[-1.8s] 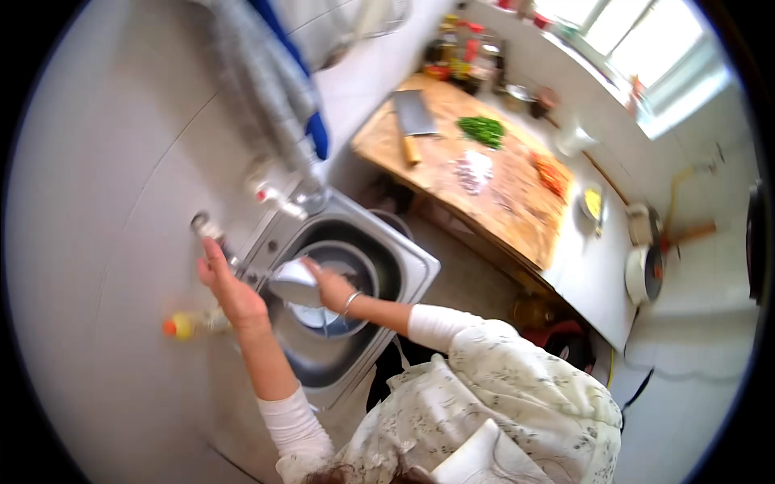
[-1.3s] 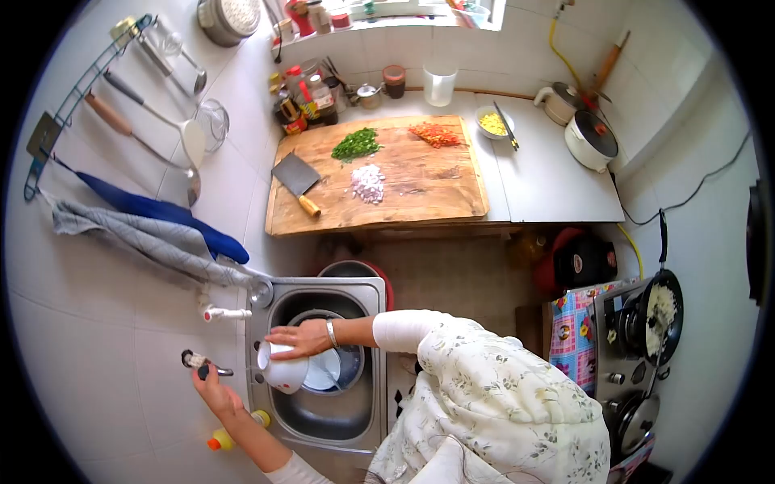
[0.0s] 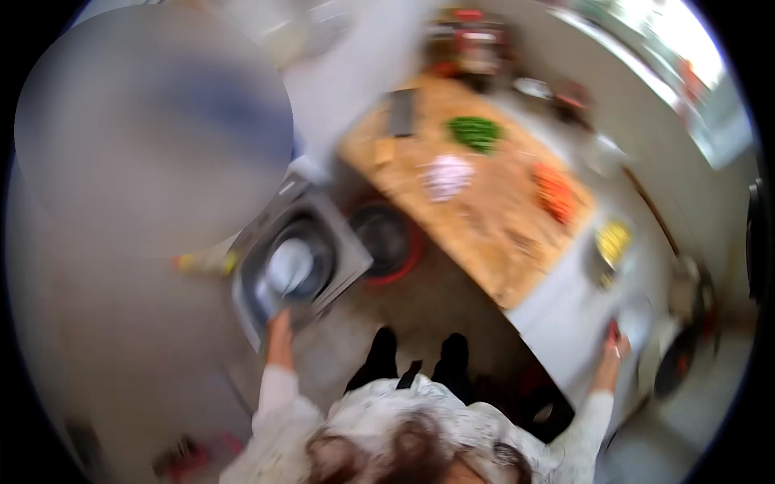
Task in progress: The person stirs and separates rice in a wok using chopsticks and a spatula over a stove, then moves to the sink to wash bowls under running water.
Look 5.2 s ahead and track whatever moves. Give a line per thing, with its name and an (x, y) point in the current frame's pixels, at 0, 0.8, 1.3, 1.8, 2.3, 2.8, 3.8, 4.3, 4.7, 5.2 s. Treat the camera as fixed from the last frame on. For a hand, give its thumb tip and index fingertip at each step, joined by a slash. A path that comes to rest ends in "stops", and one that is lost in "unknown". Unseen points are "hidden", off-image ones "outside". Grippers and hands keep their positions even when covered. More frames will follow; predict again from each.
steel wool scrubber: hidden (312, 262) (312, 262) (312, 262) (312, 262) (311, 257) (279, 261) (281, 262) (291, 251) (277, 258)
left hand: (287, 305)/(284, 305) (278, 287)/(275, 295) (283, 286)/(286, 290) (283, 288)/(288, 290) (286, 284)/(291, 286) (288, 285)/(292, 287) (279, 291)/(283, 292) (277, 291)/(280, 295) (279, 297)/(284, 299) (283, 293)/(286, 297)
right hand: (621, 329)/(619, 323) (361, 274)/(357, 273) (298, 271)/(303, 272) (298, 261)/(297, 259) (287, 263)/(290, 260) (311, 258)/(307, 247) (274, 264)/(278, 261) (274, 268)/(278, 256) (286, 262)/(288, 252) (268, 256)/(272, 249)

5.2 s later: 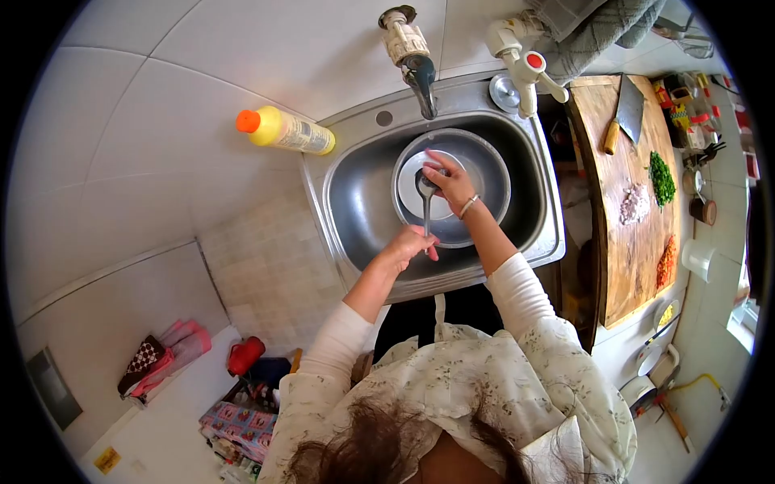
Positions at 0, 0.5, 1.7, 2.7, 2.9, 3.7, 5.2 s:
metal spoon: (426, 203) (430, 187) (435, 198) (439, 200) (427, 194) (389, 187) (434, 167)
steel wool scrubber: (435, 177) (426, 205) (454, 170) (447, 181) (437, 180) hidden hidden
dark tap lever: (423, 82) (423, 82) (423, 82) (423, 82) (423, 82) (423, 82) (430, 68)
left hand: (436, 237)/(437, 243) (438, 227)/(441, 229) (427, 222)/(435, 233) (434, 239)/(430, 246) (429, 227)/(426, 233) (375, 172)/(374, 171) (430, 150)/(434, 149)
right hand: (427, 170)/(428, 157) (423, 187)/(425, 191) (441, 158)/(449, 166) (443, 157)/(438, 166) (434, 162)/(427, 170) (422, 194)/(426, 170) (453, 84)/(429, 54)

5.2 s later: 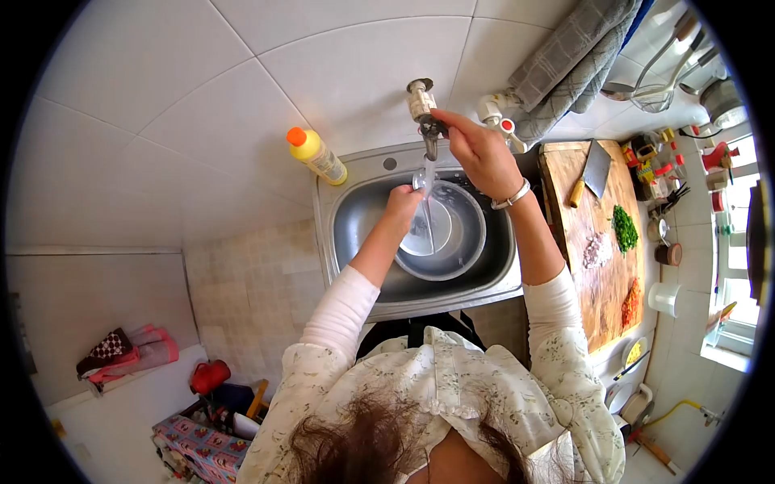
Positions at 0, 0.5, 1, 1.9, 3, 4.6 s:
metal spoon: (426, 206) (429, 225) (423, 234) (424, 210) (437, 205) (424, 225)
left hand: (425, 191)/(428, 192) (430, 219)/(429, 222) (425, 229)/(428, 231) (423, 225)/(424, 227) (415, 212)/(423, 216) (414, 265)/(423, 267)
right hand: (453, 134)/(441, 115) (424, 204)/(424, 202) (419, 208)/(423, 195) (424, 199)/(422, 189) (455, 189)/(447, 187) (416, 242)/(409, 249)

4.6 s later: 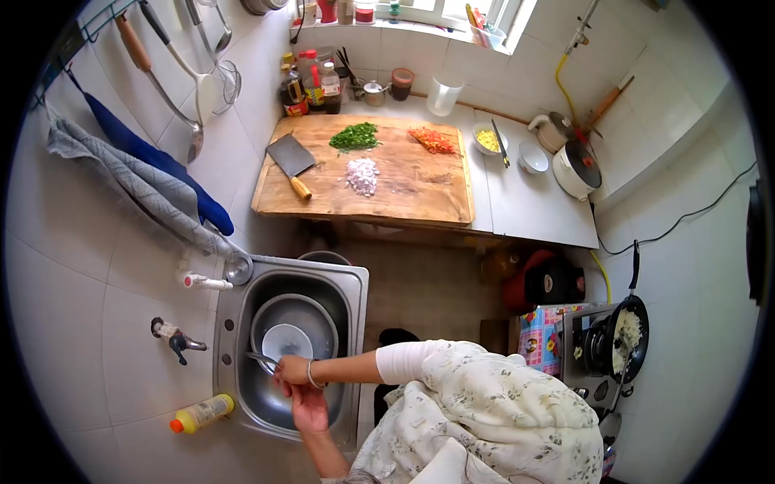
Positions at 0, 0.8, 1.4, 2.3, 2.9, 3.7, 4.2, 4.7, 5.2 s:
white bowl with floral pattern: (286, 347) (286, 347) (286, 347) (279, 345) (281, 341) (283, 342) (271, 337) (278, 339) (278, 341)
metal spoon: (266, 362) (524, 209) (529, 163) hidden hidden hidden hidden hidden hidden
left hand: (293, 385)/(296, 379) (296, 388)/(296, 383) (323, 384)/(321, 385) (291, 361)/(300, 356) (285, 359)/(298, 364) (278, 353)/(278, 351) (271, 348)/(278, 346) (281, 356)/(285, 354) (265, 348)/(269, 346)
right hand: (277, 374)/(283, 381) (519, 223)/(519, 224) (538, 181)/(533, 187) (304, 360)/(300, 359) (312, 350)/(298, 352) (306, 336)/(290, 337) (295, 355)/(287, 353) (296, 358)/(283, 358) (309, 337)/(303, 343)

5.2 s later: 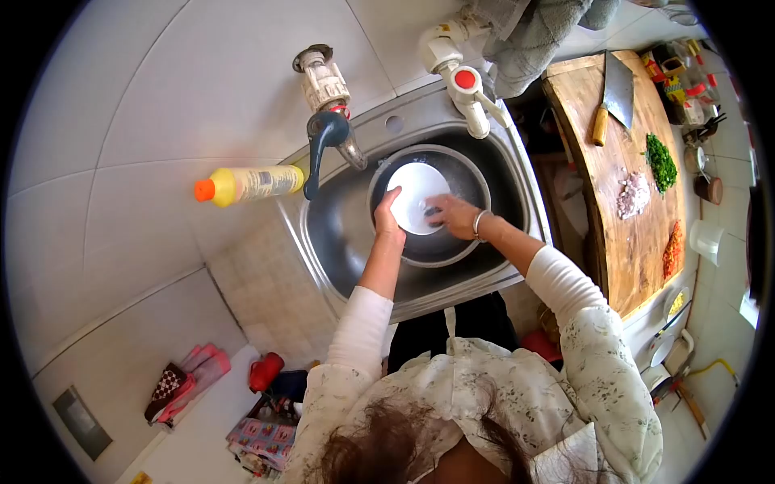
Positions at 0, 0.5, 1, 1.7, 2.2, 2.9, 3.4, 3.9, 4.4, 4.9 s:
steel wool scrubber: (434, 215) (421, 209) (399, 185) (425, 216) (409, 223) (419, 223) (410, 226) (425, 228) (421, 221) hidden
right hand: (443, 225)/(431, 220) (421, 214)/(417, 208) (402, 193)/(397, 181) (430, 222)/(427, 220) (409, 240)/(400, 216) (425, 231)/(417, 225) (410, 234)/(405, 221) (430, 235)/(422, 228) (428, 232)/(416, 225) (404, 208)/(397, 192)

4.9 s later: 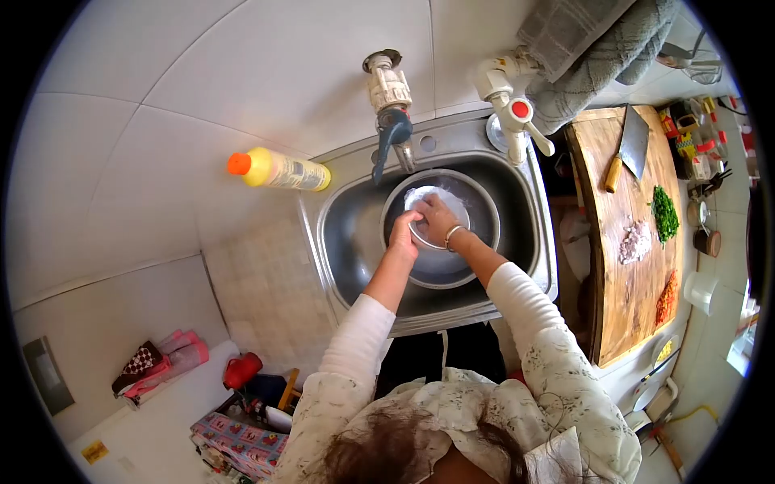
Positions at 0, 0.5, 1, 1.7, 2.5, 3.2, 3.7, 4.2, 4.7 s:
white bowl with floral pattern: (436, 217) (439, 243) (438, 205) (434, 218) (426, 212) (421, 231) (410, 229) (423, 221) (414, 237)
steel wool scrubber: hidden hidden hidden hidden hidden hidden (458, 219) (411, 225) (450, 211)
left hand: (417, 213)/(419, 209) (425, 230)/(430, 217) (411, 211)/(411, 205) (421, 242)/(426, 240) (403, 240)/(404, 250) (373, 232)/(392, 223) (395, 239)/(402, 226) (429, 247)/(430, 233) (406, 259)/(410, 243)
right hand: (421, 226)/(417, 210) (429, 221)/(411, 213) (451, 225)/(449, 213) (443, 239)/(441, 230) (414, 242)/(403, 229) (463, 212)/(442, 209) (453, 217)/(456, 205) (417, 239)/(409, 226) (446, 210)/(444, 201)

